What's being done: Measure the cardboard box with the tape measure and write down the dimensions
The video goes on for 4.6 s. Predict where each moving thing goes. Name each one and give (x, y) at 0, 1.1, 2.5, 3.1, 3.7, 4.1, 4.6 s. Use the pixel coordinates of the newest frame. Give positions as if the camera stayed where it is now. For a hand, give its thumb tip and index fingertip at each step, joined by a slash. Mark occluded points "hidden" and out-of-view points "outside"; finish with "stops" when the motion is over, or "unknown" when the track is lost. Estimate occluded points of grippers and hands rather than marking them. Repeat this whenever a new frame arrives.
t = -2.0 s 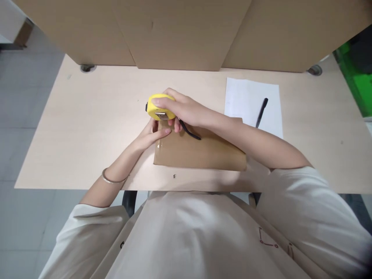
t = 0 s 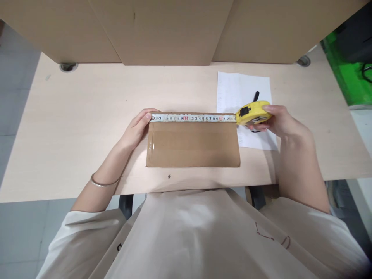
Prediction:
small brown cardboard box: (194, 140) (195, 144) (179, 130) (187, 132) stops
yellow tape measure: (253, 114) (155, 111) (206, 119) (181, 105) stops
black pen: (255, 101) (255, 101) (255, 101) (255, 101) (241, 100) (245, 94) (227, 140)
left hand: (153, 112)/(159, 113) (145, 106)/(164, 113) (149, 131)/(148, 118) (168, 167)/(166, 134) (175, 126)/(169, 118) (172, 123)/(172, 123) (172, 123)/(173, 118)
right hand: (251, 109)/(245, 120) (140, 112)/(165, 119) (195, 131)/(206, 110) (175, 117)/(172, 91) (236, 107)/(239, 110) (238, 102)/(243, 110) (216, 137)/(226, 134)

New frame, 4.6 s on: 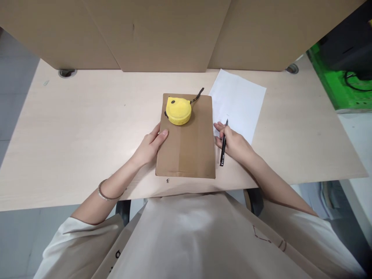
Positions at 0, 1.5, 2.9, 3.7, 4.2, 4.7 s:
black pen: (224, 143) (258, 129) (259, 126) (261, 123) (258, 120) (237, 117)
white sheet of paper: (237, 109) (225, 121) stops
left hand: (170, 127)/(171, 122) (170, 128)/(170, 127) (170, 128)/(169, 131) (170, 128)/(169, 126) stops
right hand: (213, 141)/(222, 138) (217, 134)/(233, 135) (219, 133)/(236, 135) (221, 133)/(236, 134) (221, 132)/(238, 134) (233, 127)/(241, 138)

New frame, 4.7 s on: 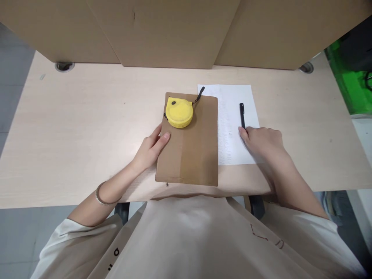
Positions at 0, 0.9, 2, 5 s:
small brown cardboard box: (188, 139) (189, 141) (171, 134) (195, 142)
yellow tape measure: (179, 112) (179, 111) (213, 122) (179, 60)
left hand: (171, 129)/(171, 126) (170, 128)/(172, 124) (163, 127)/(142, 78) (181, 91)/(190, 76)
right hand: (238, 129)/(245, 141) (170, 127)/(177, 104) (211, 104)/(204, 120) (152, 36)/(173, 68)

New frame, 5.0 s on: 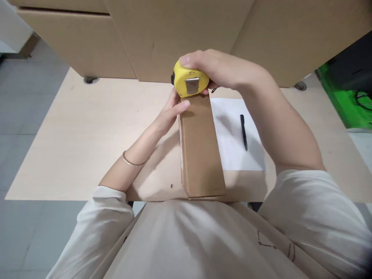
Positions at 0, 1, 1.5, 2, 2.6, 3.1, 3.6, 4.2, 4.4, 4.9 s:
small brown cardboard box: (200, 146) (193, 144) hidden hidden (193, 153) (193, 152) stops
yellow tape measure: (189, 78) (256, 71) (206, 115) (173, 109) (192, 109) (225, 108) (215, 107) (202, 105) (177, 107) (197, 88)
left hand: (190, 102)/(197, 90) (167, 116)/(169, 102) unknown
right hand: (170, 61)/(184, 84) (261, 43)/(248, 74) (198, 98)/(203, 115) (153, 98)/(175, 108) (176, 96)/(193, 112) (210, 100)/(217, 112) unknown

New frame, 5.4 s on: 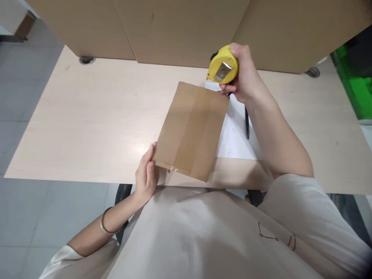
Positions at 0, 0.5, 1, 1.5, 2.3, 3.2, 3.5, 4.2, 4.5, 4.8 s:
small brown cardboard box: (192, 130) (196, 126) (193, 133) (195, 138) (196, 135) (195, 134) (195, 134) (195, 138) (195, 135) (193, 135)
yellow tape measure: (228, 80) (276, 106) (258, 118) (155, 100) (198, 99) (257, 107) (221, 101) (187, 117) stops
left hand: (153, 162)/(151, 146) (140, 94)/(150, 104) (144, 92)/(156, 99) (166, 120)/(166, 111) (158, 104)/(163, 109) (158, 104)/(161, 109) (157, 104)/(162, 108) (161, 128)/(164, 107) stops

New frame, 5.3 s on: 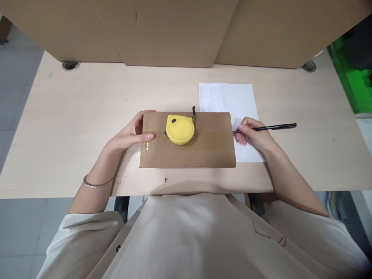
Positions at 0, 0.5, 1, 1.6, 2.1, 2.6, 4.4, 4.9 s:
small brown cardboard box: (188, 141) (187, 141) (188, 142) (188, 142) (188, 142) (188, 141) (187, 136) (185, 124)
yellow tape measure: (180, 129) (180, 129) (180, 129) (180, 129) (180, 129) (180, 129) (272, 107) (223, 69)
black pen: (265, 128) (269, 134) (268, 134) (268, 131) (263, 121) (235, 117) (240, 138) (240, 138)
left hand: (154, 138)/(154, 113) (153, 139)/(154, 114) (153, 139)/(154, 114) (154, 139)/(155, 114) (154, 138)/(154, 114) (154, 137)/(154, 114) (128, 117)/(137, 100) (189, 191)/(181, 166)
right hand: (227, 129)/(241, 131) (223, 138)/(241, 137) (225, 139)/(241, 138) (224, 140)/(243, 138) (226, 134)/(245, 137) (236, 126)/(243, 133) (272, 89)/(260, 101) (239, 37)/(209, 68)

